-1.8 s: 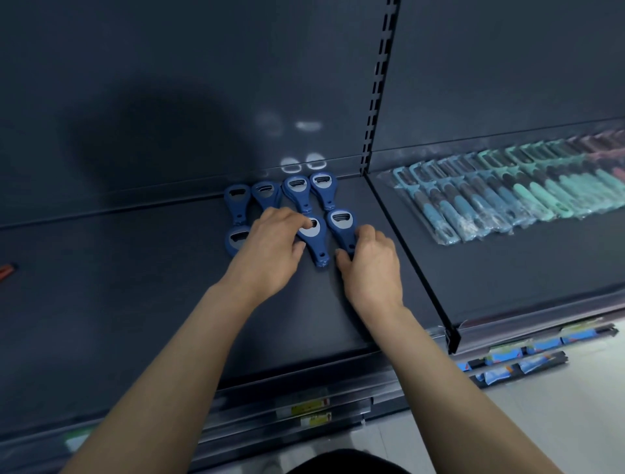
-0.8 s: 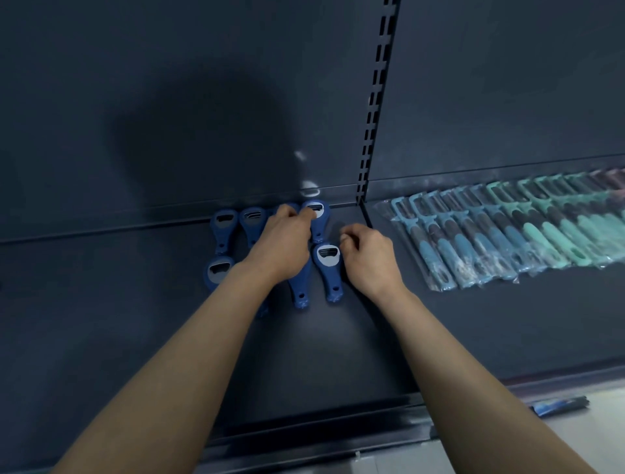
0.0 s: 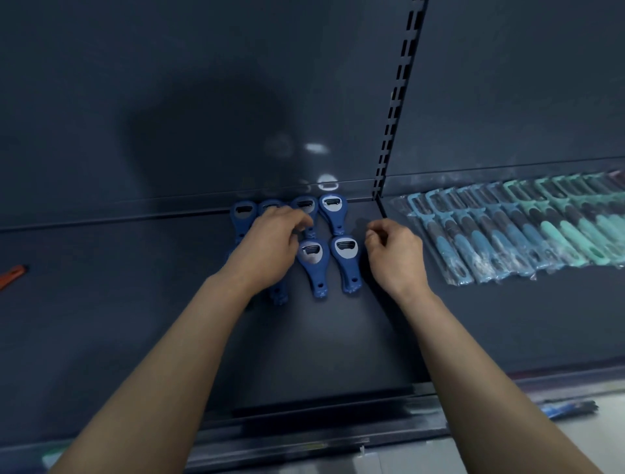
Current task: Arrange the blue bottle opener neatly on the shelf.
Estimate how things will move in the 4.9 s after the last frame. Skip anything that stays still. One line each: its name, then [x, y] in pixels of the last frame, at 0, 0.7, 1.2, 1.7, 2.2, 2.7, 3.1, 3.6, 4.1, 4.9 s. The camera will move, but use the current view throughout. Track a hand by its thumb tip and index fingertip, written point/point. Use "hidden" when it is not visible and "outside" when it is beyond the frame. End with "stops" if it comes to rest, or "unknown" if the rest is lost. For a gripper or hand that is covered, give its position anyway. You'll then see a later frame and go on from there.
left hand: [290, 232]/[310, 219] [297, 256]/[316, 249] [301, 259]/[310, 248] [302, 263]/[313, 249] [286, 248]/[302, 233] [283, 297]/[282, 264] [285, 297]/[283, 271] [282, 299]/[281, 271] [242, 307]/[231, 275] [216, 303]/[217, 283]
right hand: [375, 227]/[369, 224] [351, 249]/[346, 247] [367, 250]/[360, 246] [341, 287]/[367, 263] [357, 287]/[367, 268] [309, 287]/[328, 269] [313, 287]/[330, 272] [311, 287]/[327, 273] [263, 296]/[288, 275] [263, 293]/[281, 272]

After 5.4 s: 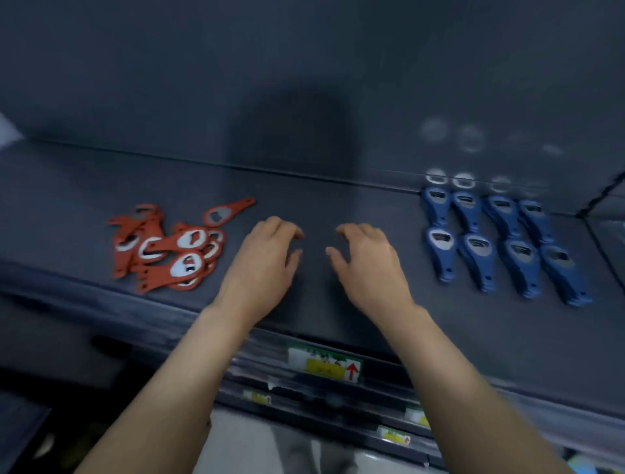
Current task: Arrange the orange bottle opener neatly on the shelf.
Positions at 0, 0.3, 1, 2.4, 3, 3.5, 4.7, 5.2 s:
stack of orange bottle openers: hidden hidden [226, 197] [268, 196] [294, 203] [295, 194] [321, 201] [340, 204]
stack of orange bottle openers: [181, 240] [181, 240] [192, 210] [244, 210] [266, 215] [243, 215] [253, 212] [263, 207]
left hand: [296, 250]/[298, 237] [197, 264]/[178, 236] [197, 216]/[199, 204] [243, 208]/[247, 198] [272, 218]/[267, 216] [246, 217]/[239, 208] [248, 225]/[246, 213] [251, 215]/[252, 209]
right hand: [329, 241]/[337, 218] [221, 254]/[237, 218] [232, 214]/[253, 193] [289, 209]/[291, 198] [325, 207]/[311, 200] [317, 183]/[321, 175] [335, 212]/[348, 209] [357, 222]/[362, 221]

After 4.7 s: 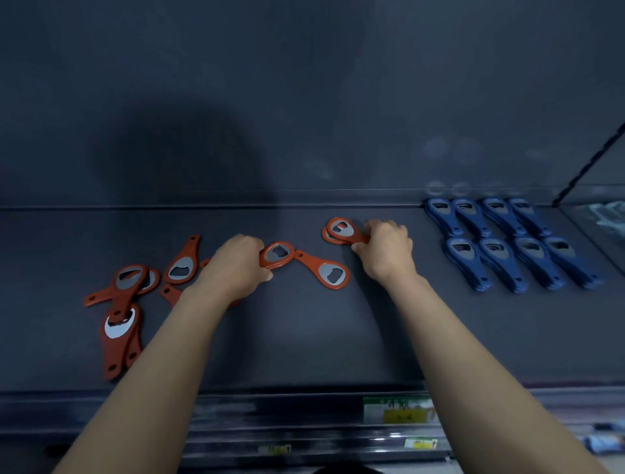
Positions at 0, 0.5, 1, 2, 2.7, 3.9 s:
stack of orange bottle openers: [346, 233] [366, 233] [371, 234] [365, 237] [365, 237] [374, 237]
stack of orange bottle openers: [274, 256] [284, 249] [294, 245] stops
stack of orange bottle openers: [119, 337] [119, 337] [119, 337] [149, 308] [157, 289] [266, 249]
orange bottle opener: [172, 295] [172, 295] [172, 295] [172, 295] [188, 317] hidden
orange bottle opener: hidden [216, 278] [216, 278] [190, 277] [184, 274] [366, 235]
left hand: [270, 271]/[263, 258] [273, 260]/[270, 253] [283, 260]/[281, 251] [154, 317]/[143, 299] [133, 309]/[130, 309] [253, 271]/[248, 271]
right hand: [357, 241]/[367, 235] [381, 247]/[384, 245] [382, 247]/[392, 246] [214, 293]/[215, 276] [190, 309]/[209, 296] [382, 255]/[388, 254]

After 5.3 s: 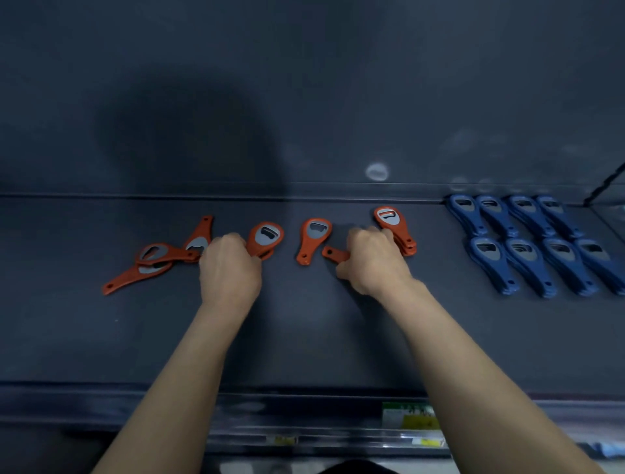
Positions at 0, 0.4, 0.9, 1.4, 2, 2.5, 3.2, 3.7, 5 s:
stack of orange bottle openers: [312, 239] [312, 239] [312, 239] [312, 239] [310, 228] [336, 229] stops
orange bottle opener: [337, 256] [337, 260] [349, 254] [343, 234] hidden hidden hidden hidden hidden
stack of orange bottle openers: [264, 239] [277, 250] [280, 249] [270, 240] [264, 244] [277, 257] [255, 268] [280, 249] [280, 249]
orange bottle opener: [164, 254] [164, 254] [164, 254] [164, 254] [164, 254] [164, 254] [183, 255] [177, 273] [167, 237]
orange bottle opener: [199, 238] [199, 238] [199, 238] [199, 238] [199, 238] [199, 238] [199, 238] [202, 242] [215, 253]
left hand: [242, 257]/[243, 257] [267, 263]/[251, 259] [283, 263]/[262, 250] [257, 251]/[246, 252] [246, 258]/[240, 257] [243, 261]/[243, 253] [177, 253]/[170, 240] [188, 279]/[145, 269] [146, 257]/[144, 260]
right hand: [342, 262]/[352, 246] [359, 257]/[339, 246] [342, 249]/[359, 237] [348, 254]/[362, 242] [322, 245]/[331, 232] [266, 248]/[293, 240] [237, 255]/[250, 245] [226, 256]/[183, 233] [220, 260]/[228, 250]

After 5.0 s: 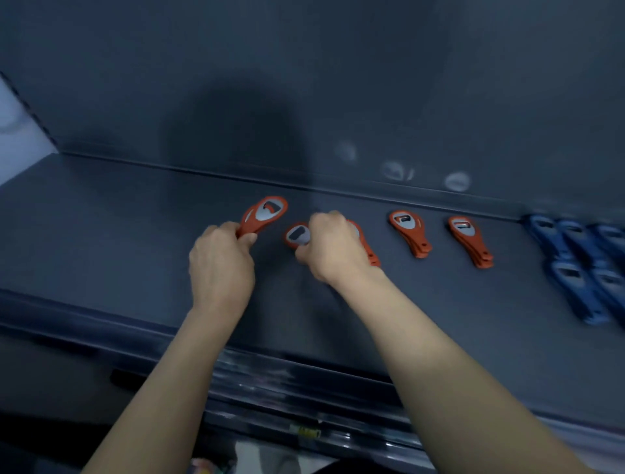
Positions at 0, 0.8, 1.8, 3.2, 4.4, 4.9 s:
stack of orange bottle openers: [471, 240] [471, 240] [471, 240] [471, 240] [470, 235] [489, 230]
stack of orange bottle openers: [410, 232] [410, 232] [410, 232] [410, 232] [417, 229] [442, 221]
stack of orange bottle openers: [363, 244] [363, 244] [355, 244] [501, 299] [490, 309] [490, 309]
orange bottle opener: [262, 214] [449, 289] [454, 292] [455, 290] [439, 299] [439, 299]
orange bottle opener: [299, 236] [490, 294] [502, 307] hidden hidden hidden
left hand: [246, 228]/[240, 232] [437, 291]/[418, 286] [312, 270]/[302, 281] [451, 310]/[427, 303] [424, 256]/[431, 232] [444, 246]/[458, 229]
right hand: [306, 242]/[312, 235] [497, 305]/[519, 315] [371, 260]/[380, 255] [524, 324]/[535, 329] [470, 250]/[490, 252] [496, 246]/[506, 251]

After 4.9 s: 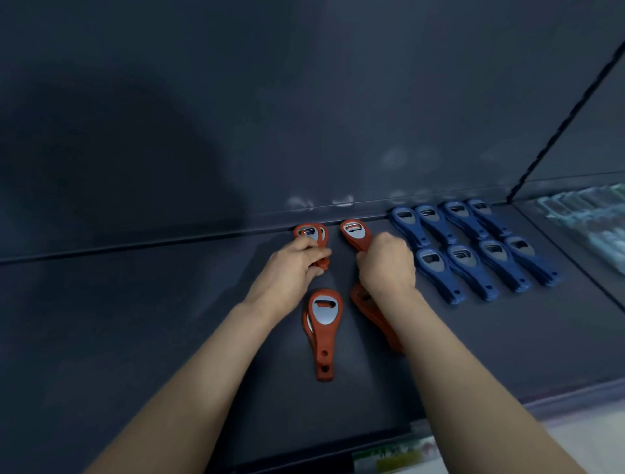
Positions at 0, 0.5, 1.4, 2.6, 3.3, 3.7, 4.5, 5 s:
stack of orange bottle openers: [357, 236] [360, 229] [361, 229] [362, 227] [364, 227] [365, 221] stops
stack of orange bottle openers: [312, 240] [327, 232] [332, 230] [333, 229] [334, 233] [333, 233] [326, 232] [326, 233]
left hand: [320, 267]/[329, 244] [336, 257]/[341, 240] [340, 258]/[343, 239] [338, 258]/[355, 245] [338, 259]/[332, 224] [337, 260]/[330, 225] [329, 261]/[325, 235] [326, 259]/[322, 236]
right hand: [367, 251]/[377, 251] [365, 245]/[378, 237] [376, 253]/[374, 243] [367, 249]/[354, 235] [367, 239]/[370, 218] [354, 247]/[353, 233] [335, 242]/[335, 231] [347, 251]/[338, 249]

